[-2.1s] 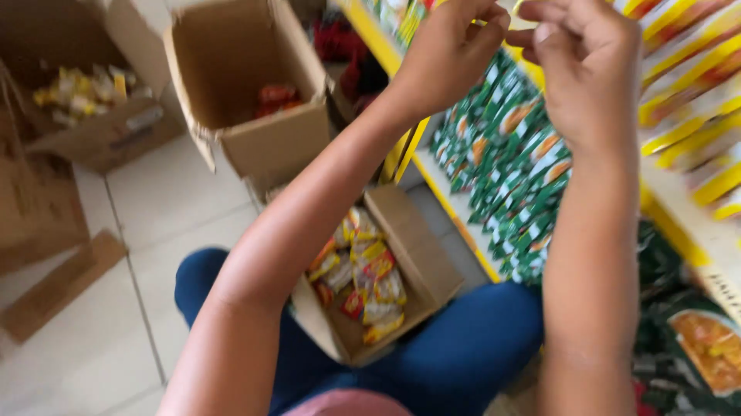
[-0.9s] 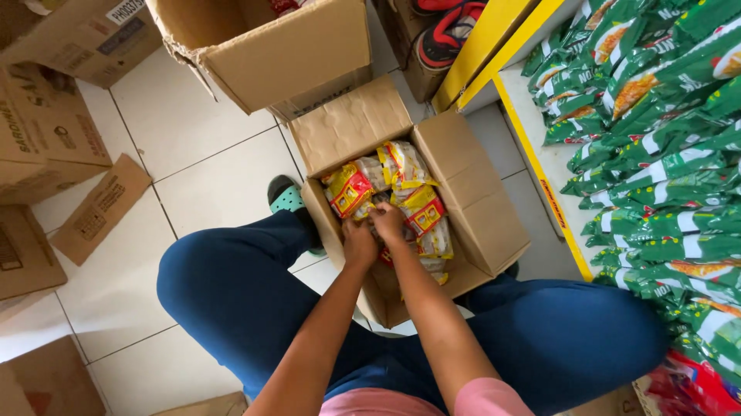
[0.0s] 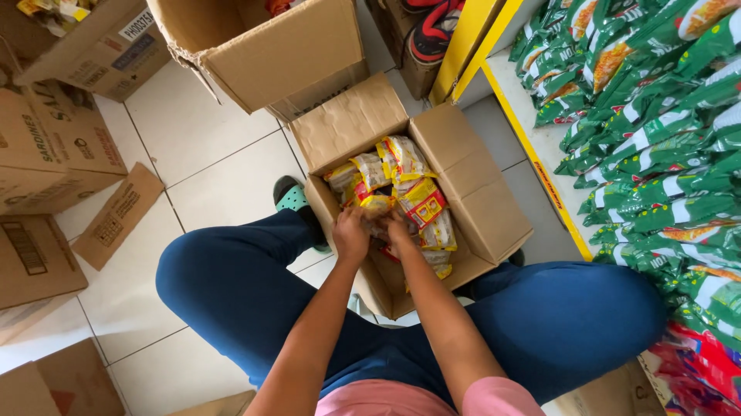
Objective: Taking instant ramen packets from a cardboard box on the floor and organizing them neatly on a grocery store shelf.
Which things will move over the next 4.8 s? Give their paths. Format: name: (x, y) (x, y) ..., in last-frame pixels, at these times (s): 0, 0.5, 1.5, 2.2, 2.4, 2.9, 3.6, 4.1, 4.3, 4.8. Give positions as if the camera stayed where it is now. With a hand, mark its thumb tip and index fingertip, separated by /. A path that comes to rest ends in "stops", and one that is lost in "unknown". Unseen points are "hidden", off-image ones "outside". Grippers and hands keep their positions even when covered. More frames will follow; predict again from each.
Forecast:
yellow instant ramen packet: (372, 198) (359, 202) (369, 156) outside hidden hidden hidden hidden hidden hidden
left hand: (364, 224)/(365, 212) (339, 206)/(334, 196) (334, 170)/(334, 162) outside unknown
right hand: (382, 216)/(380, 206) (378, 209)/(380, 201) (399, 180)/(412, 153) outside unknown

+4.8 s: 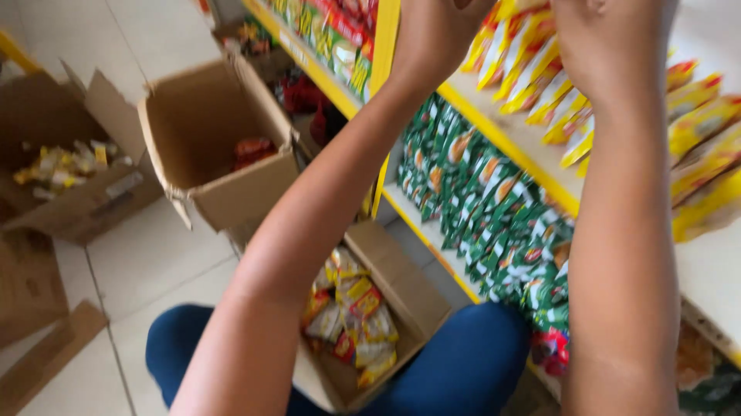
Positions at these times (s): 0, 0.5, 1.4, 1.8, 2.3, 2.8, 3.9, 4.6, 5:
yellow instant ramen packet: (362, 300) (362, 300) (365, 311) (367, 308) (368, 322) (366, 319) (378, 159) outside outside
left hand: outside (350, 266)/(351, 264) (361, 328)/(361, 316) (358, 327)/(361, 313) (357, 320)/(357, 309) (344, 317)/(343, 314) (344, 179)/(341, 167) outside (587, 3)/outside
right hand: (565, 2)/(574, 0) (367, 273)/(362, 257) (375, 353)/(388, 315) (377, 336)/(378, 313) (381, 325)/(376, 318) (378, 318)/(381, 317) (407, 177)/(426, 143) outside (621, 11)/outside

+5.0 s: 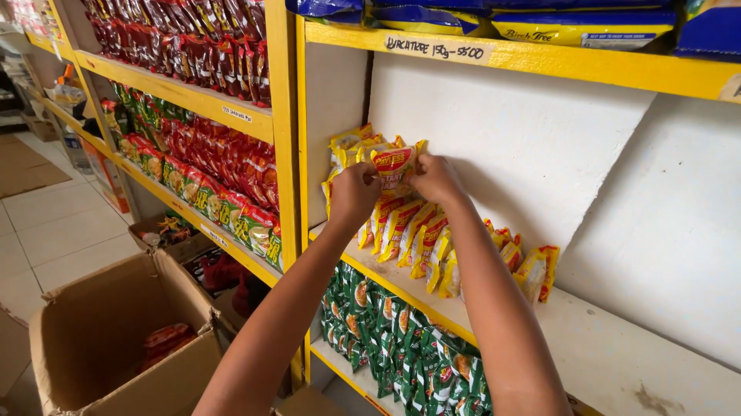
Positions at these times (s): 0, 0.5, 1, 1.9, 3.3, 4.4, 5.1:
left hand: (381, 180)/(376, 174) (383, 179)/(376, 178) (384, 183)/(376, 182) (365, 187)/(358, 187) outside outside outside
right hand: (408, 179)/(414, 169) (408, 182)/(410, 167) (412, 185)/(410, 159) (421, 177)/(424, 157) outside outside outside

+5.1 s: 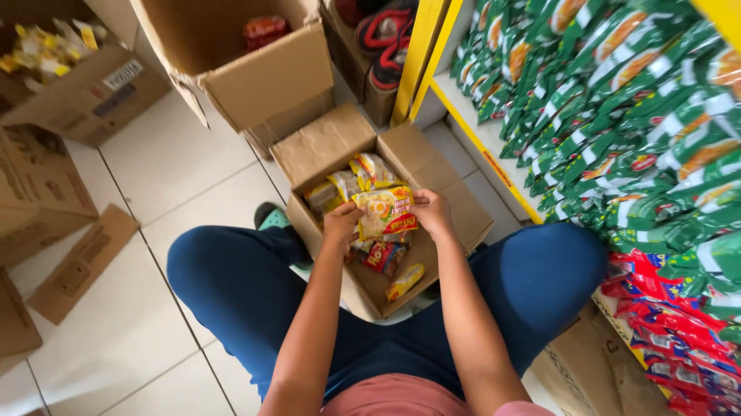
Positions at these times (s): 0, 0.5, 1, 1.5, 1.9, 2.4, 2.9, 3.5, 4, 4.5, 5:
yellow instant ramen packet: (384, 213) (450, 120) hidden outside outside outside outside hidden hidden hidden hidden
left hand: (365, 208)/(361, 205) (406, 114)/(402, 119) outside outside outside outside outside outside (396, 233)/(394, 232) (402, 276)/(397, 281) (405, 293)/(406, 296)
right hand: (407, 206)/(409, 196) (477, 115)/(487, 93) unknown

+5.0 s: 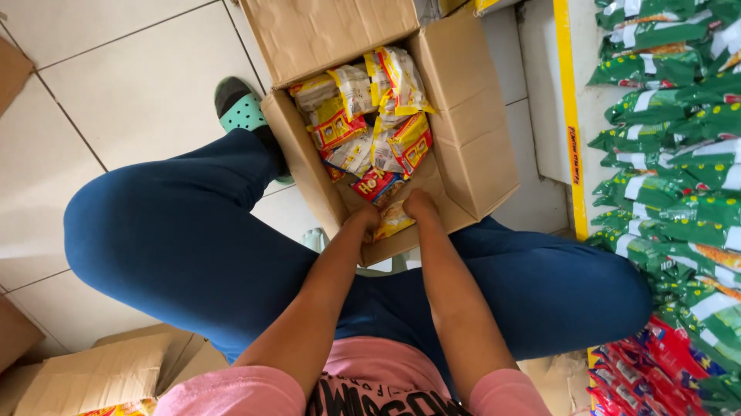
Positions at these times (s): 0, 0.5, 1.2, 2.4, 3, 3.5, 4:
yellow instant ramen packet: (394, 218) (402, 218) (398, 195) hidden hidden hidden hidden
left hand: (379, 219)/(379, 221) (386, 219)/(389, 224) (384, 200)/(382, 206) unknown
right hand: (408, 202)/(412, 198) (413, 198)/(417, 195) (413, 180)/(418, 162) unknown

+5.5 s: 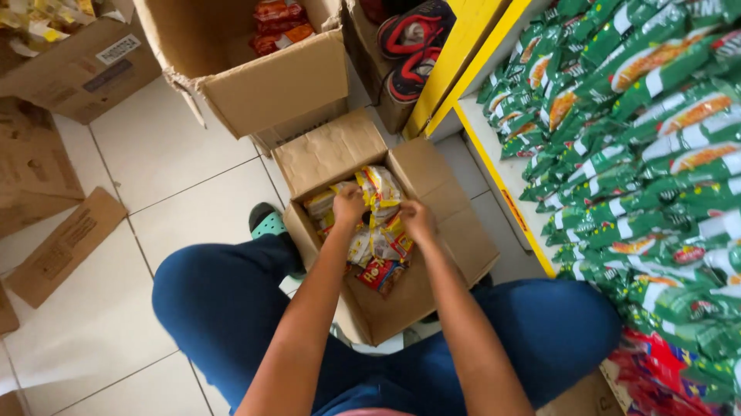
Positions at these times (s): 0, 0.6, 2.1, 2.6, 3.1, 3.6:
yellow instant ramen packet: (379, 191) (382, 188) (400, 153) (723, 113) hidden hidden
left hand: (360, 191)/(361, 188) (364, 184)/(363, 174) (368, 160)/(361, 145) (569, 102)/(546, 79) unknown
right hand: (399, 212)/(401, 204) (385, 209)/(402, 191) (419, 172)/(417, 172) (671, 162)/(698, 144) unknown

